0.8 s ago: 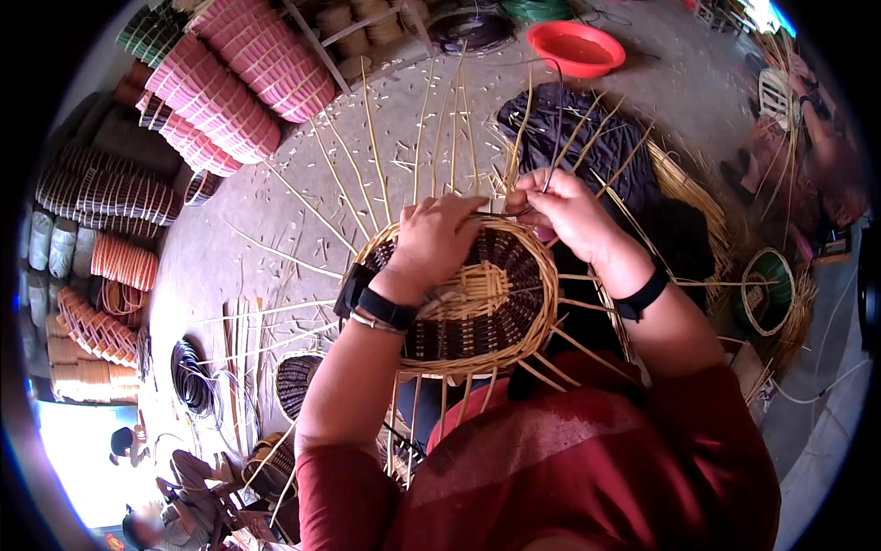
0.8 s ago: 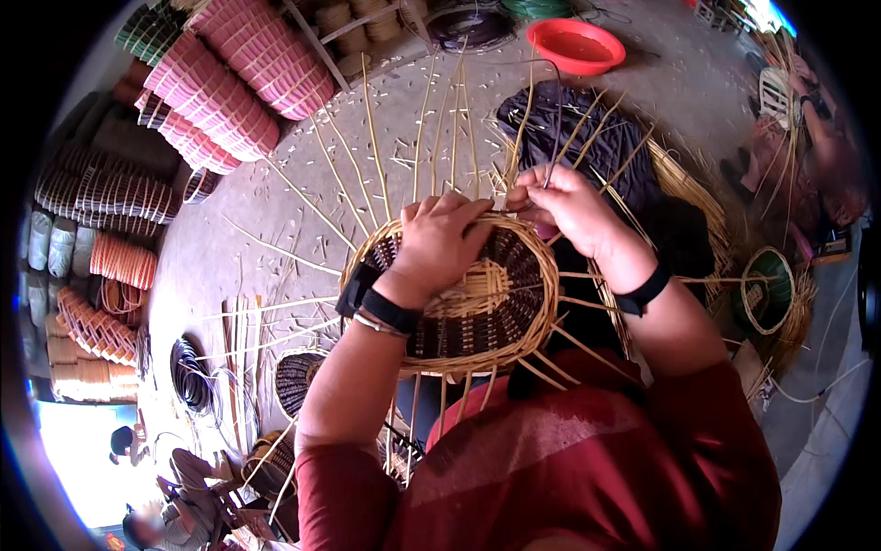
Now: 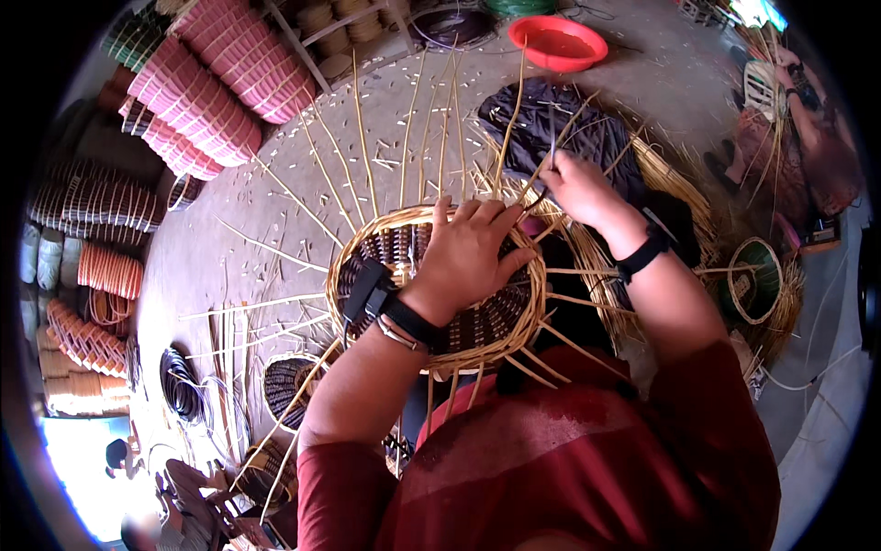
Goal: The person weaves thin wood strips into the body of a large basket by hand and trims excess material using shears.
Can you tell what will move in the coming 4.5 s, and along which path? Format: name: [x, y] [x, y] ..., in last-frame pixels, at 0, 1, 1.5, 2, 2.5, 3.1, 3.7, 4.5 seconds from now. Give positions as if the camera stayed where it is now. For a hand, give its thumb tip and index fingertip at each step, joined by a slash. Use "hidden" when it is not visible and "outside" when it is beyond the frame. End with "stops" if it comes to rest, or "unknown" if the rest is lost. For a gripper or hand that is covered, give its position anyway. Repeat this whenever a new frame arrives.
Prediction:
oval wicker basket with long spokes: [438, 285] [441, 291] [443, 290] [437, 295] [428, 301] [423, 294] [426, 289] [430, 298]
thin dark weaving strip: [552, 138] [551, 231] [613, 235] [610, 206] [558, 174] [560, 271] [573, 272] [521, 340]
left hand: [538, 259]/[529, 216] [548, 262]/[533, 219] [573, 292]/[576, 254] [569, 292]/[568, 261] [554, 288]/[545, 270] [543, 277]/[540, 258] [551, 276]/[543, 257] [503, 254]/[515, 213]
right hand: [553, 181]/[562, 180] [572, 242]/[575, 232] [653, 204]/[670, 209] [661, 135]/[670, 168] [589, 173]/[591, 162] [604, 265]/[600, 232] [604, 287]/[603, 272] [536, 368]/[550, 362]

